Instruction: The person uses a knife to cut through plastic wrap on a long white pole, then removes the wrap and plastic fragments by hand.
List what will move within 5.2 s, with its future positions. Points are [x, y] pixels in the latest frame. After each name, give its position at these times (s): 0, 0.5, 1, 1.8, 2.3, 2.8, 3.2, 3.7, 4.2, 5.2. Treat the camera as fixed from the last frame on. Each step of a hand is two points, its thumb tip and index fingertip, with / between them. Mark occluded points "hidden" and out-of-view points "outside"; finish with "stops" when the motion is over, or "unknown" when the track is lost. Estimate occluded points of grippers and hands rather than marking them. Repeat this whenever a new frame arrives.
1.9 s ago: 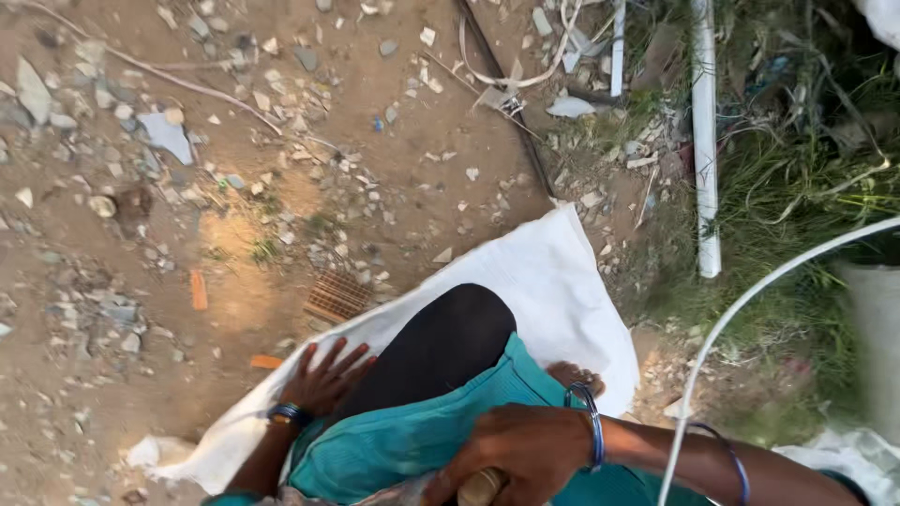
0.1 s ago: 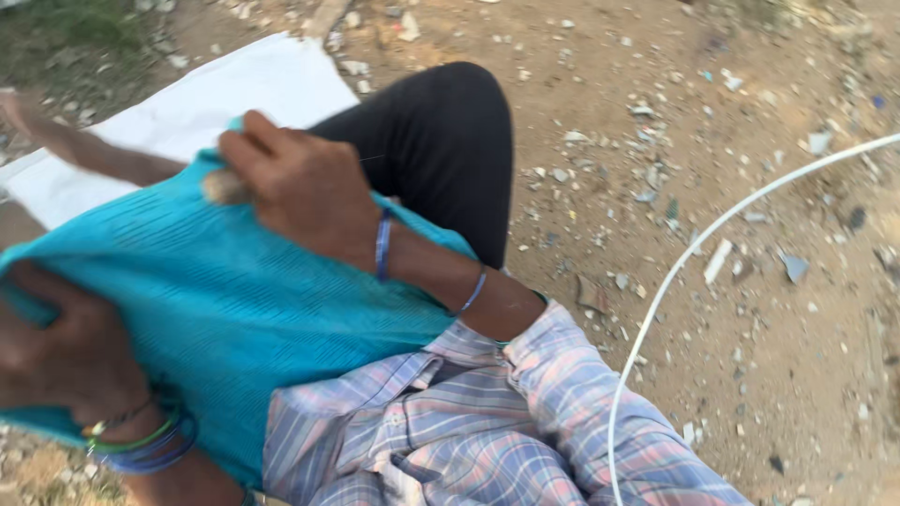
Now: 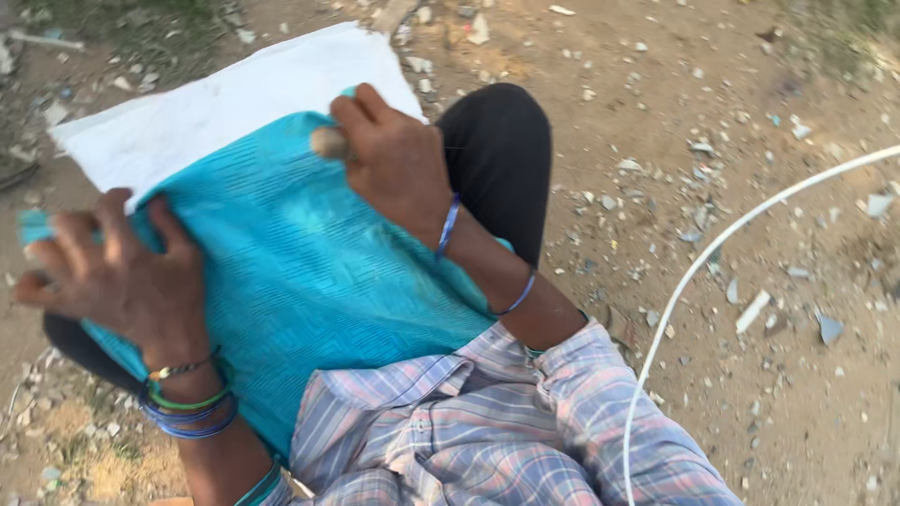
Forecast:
knife with wooden handle: [329, 142] outside outside [134, 230] [287, 207] [323, 207] [245, 159] [221, 90] [217, 108] [194, 133]
long white plastic-wrapped pole with red band: hidden outside outside [254, 15] [291, 112] [291, 112] [212, 100] [144, 69] [140, 76] [148, 78]
left hand: [157, 232]/[137, 231] [338, 208]/[322, 172] [339, 209]/[308, 155] [270, 269]/[255, 256] [298, 212]/[284, 201] [338, 204]/[315, 203] [251, 188]/[231, 172] [186, 237]/[118, 145] [212, 238]/[132, 165] [181, 145]/[170, 137]
right hand: [346, 143]/[337, 114] outside outside [149, 237]/[150, 223] [271, 231]/[294, 218] [299, 227]/[319, 217] [194, 149]/[215, 141] [233, 79]/[230, 74] [221, 116]/[231, 96] [189, 139]/[216, 120]

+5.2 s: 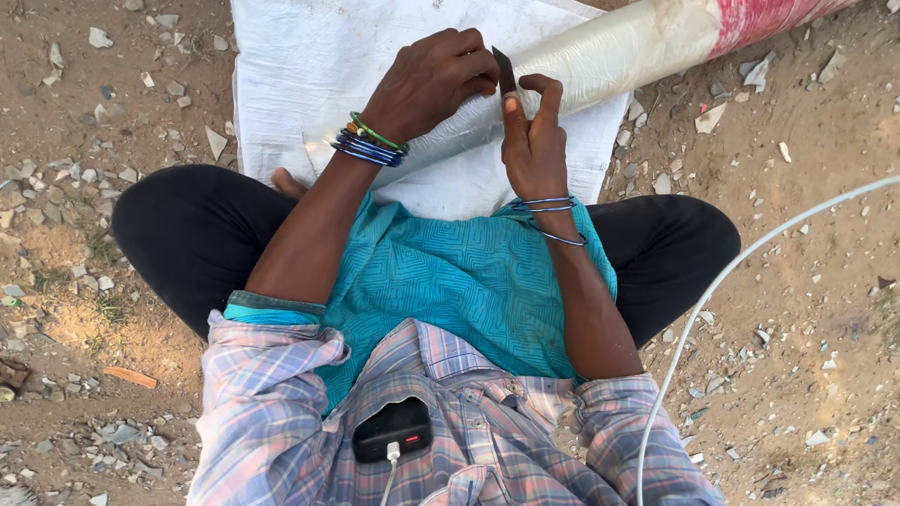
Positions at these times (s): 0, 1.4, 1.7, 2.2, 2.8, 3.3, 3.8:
knife with wooden handle: [508, 84] [558, 96] [554, 78] [583, 106] [628, 46] [621, 64] [589, 69]
long white plastic-wrapped pole with red band: [591, 63] [615, 98] [608, 74] [618, 27] [719, 34] [717, 25] [652, 78]
left hand: [492, 87]/[489, 74] [553, 61]/[546, 47] [540, 45]/[533, 29] outside [553, 76]/[544, 49] [548, 7]/[542, 9] outside
right hand: [511, 95]/[526, 83] [554, 104]/[574, 121] [550, 85]/[566, 105] [580, 136]/[570, 153] [615, 64]/[619, 80] [610, 79]/[613, 88] [575, 73]/[596, 75]

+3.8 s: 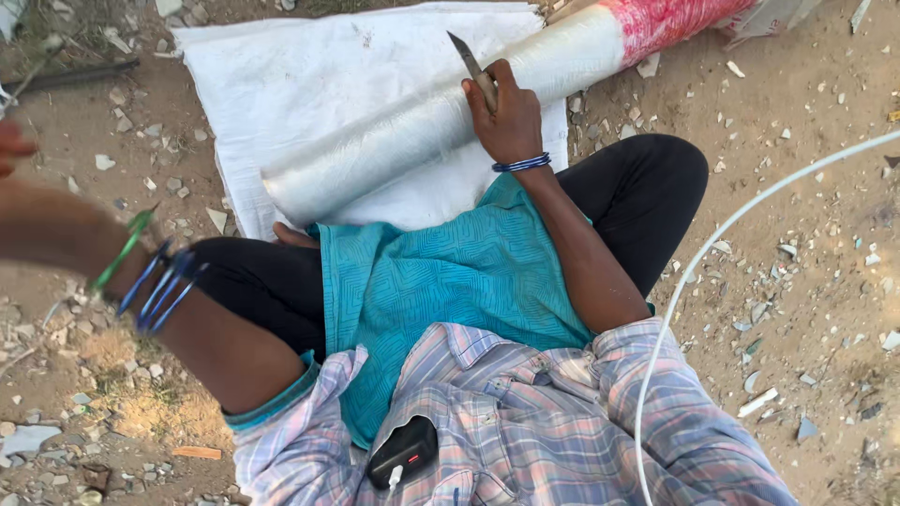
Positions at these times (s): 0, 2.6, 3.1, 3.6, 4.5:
knife with wooden handle: [478, 76] [324, 86] [438, 77] [416, 79] [437, 77]
long white plastic-wrapped pole with red band: [534, 70] [444, 62] [370, 92] [347, 99] [475, 27]
left hand: outside/[10, 114] [307, 122]/[271, 95] [303, 145]/[262, 133] [296, 162]/[273, 93] [297, 105]/[276, 64]
right hand: [466, 82]/[487, 79] [330, 94]/[291, 62] [429, 98]/[439, 61] [419, 97]/[428, 75] [434, 98]/[417, 39]

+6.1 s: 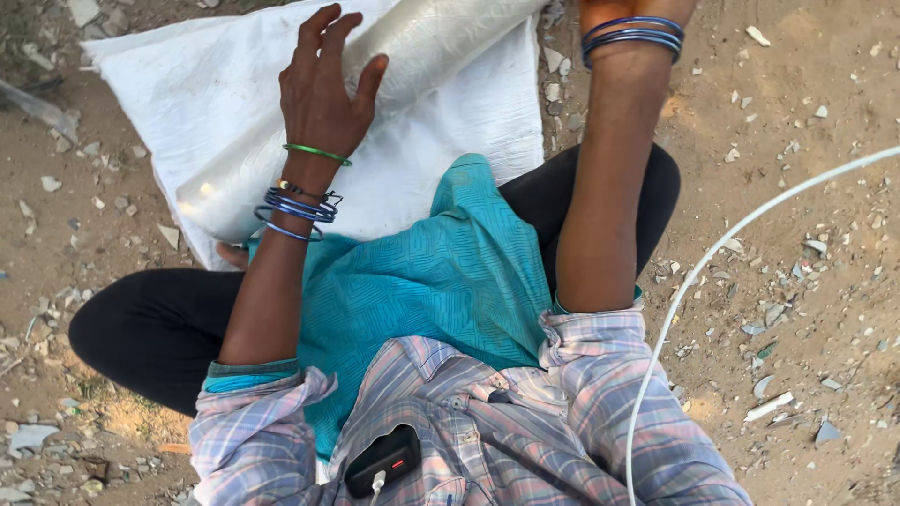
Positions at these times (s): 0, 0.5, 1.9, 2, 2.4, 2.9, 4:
knife with wooden handle: [468, 18] [501, 1] outside outside outside hidden outside
long white plastic-wrapped pole with red band: [408, 53] [393, 67] [372, 79] [366, 78] [359, 82] [356, 76] outside
left hand: [382, 60]/[356, 17] outside outside outside outside outside [461, 26]/[476, 40]

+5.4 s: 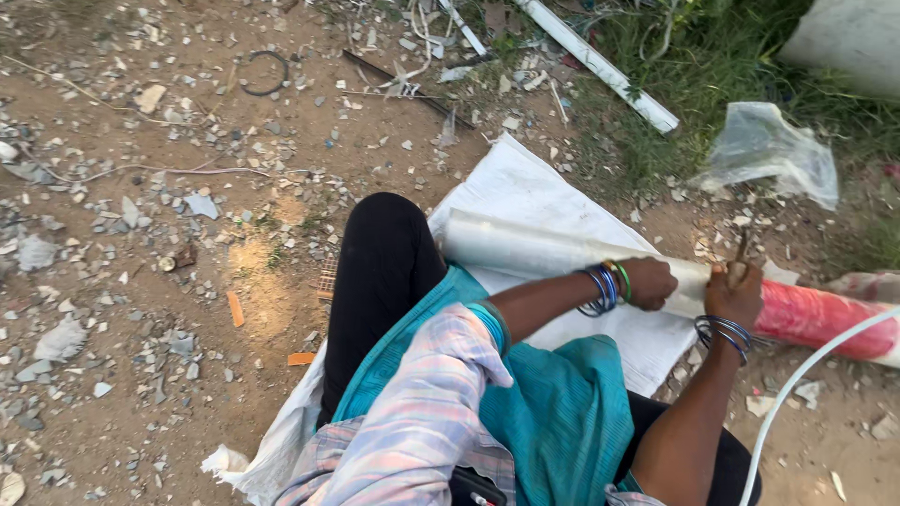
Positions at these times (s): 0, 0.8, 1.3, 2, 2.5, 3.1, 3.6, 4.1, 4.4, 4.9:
knife with wooden handle: [740, 259] [696, 236] [673, 265] [666, 276] [751, 266] [703, 250] [686, 263] [709, 256] [716, 249] [708, 250]
long white plastic-wrapped pole with red band: [682, 285] [721, 288] [687, 273] [701, 267] [706, 254] [703, 273] [691, 257] [710, 255] [706, 254] [690, 257]
left hand: [657, 300]/[652, 293] [674, 282]/[663, 275] [664, 269]/[659, 266] [660, 274]/[662, 269] [659, 263]/[651, 258] [661, 276]/[649, 266] [664, 237]/[643, 238] [627, 314]/[615, 314] [629, 290]/[591, 292] [590, 279]/[610, 238]
right hand: [718, 265]/[740, 267] [690, 243]/[687, 247] [669, 275]/[678, 279] [675, 286]/[657, 298] [768, 262]/[736, 270] [682, 251]/[700, 265] [649, 273]/[699, 240] [675, 253]/[711, 234] [684, 254]/[710, 238] [684, 253]/[701, 240]

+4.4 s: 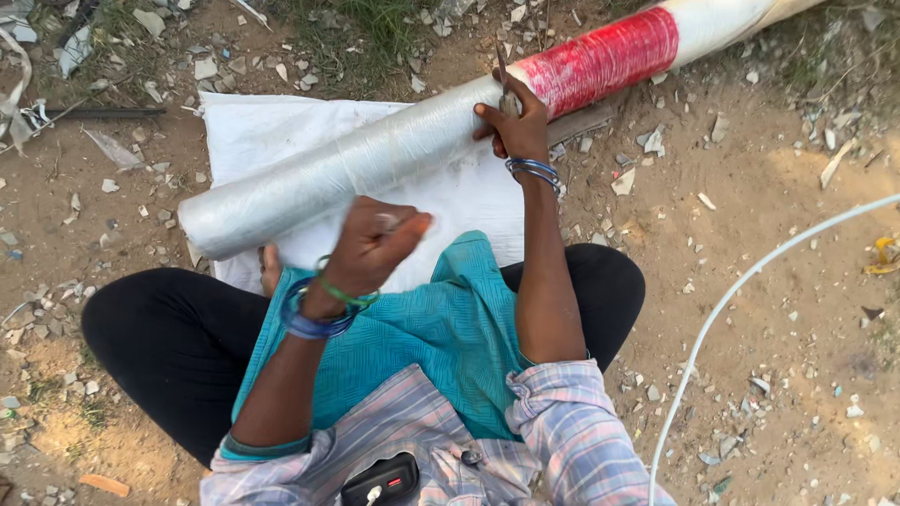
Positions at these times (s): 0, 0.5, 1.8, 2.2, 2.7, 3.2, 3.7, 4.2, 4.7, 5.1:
knife with wooden handle: [505, 84] [499, 89] [513, 89] [488, 103] [491, 102] [498, 117] [417, 122] [390, 124] [387, 139] [429, 167]
long white plastic-wrapped pole with red band: [499, 96] [488, 106] [466, 123] [445, 128] [472, 131] [460, 132] [427, 131] [408, 124] [385, 134] [376, 140]
left hand: [416, 219]/[386, 239] [391, 210]/[381, 153] [367, 199]/[356, 141] [363, 210]/[385, 128] [352, 231]/[353, 140] [349, 208]/[372, 133] [360, 165]/[339, 145] [372, 125]/[367, 126] [378, 141]/[374, 138] [386, 144]/[378, 138]
right hand: [478, 109]/[495, 74] [479, 107]/[489, 81] [490, 109]/[495, 88] [481, 116]/[495, 95] [475, 113]/[495, 82] [499, 133]/[512, 103] [422, 130]/[430, 121] [390, 126]/[393, 110] [387, 147]/[380, 125] [428, 172]/[435, 149]

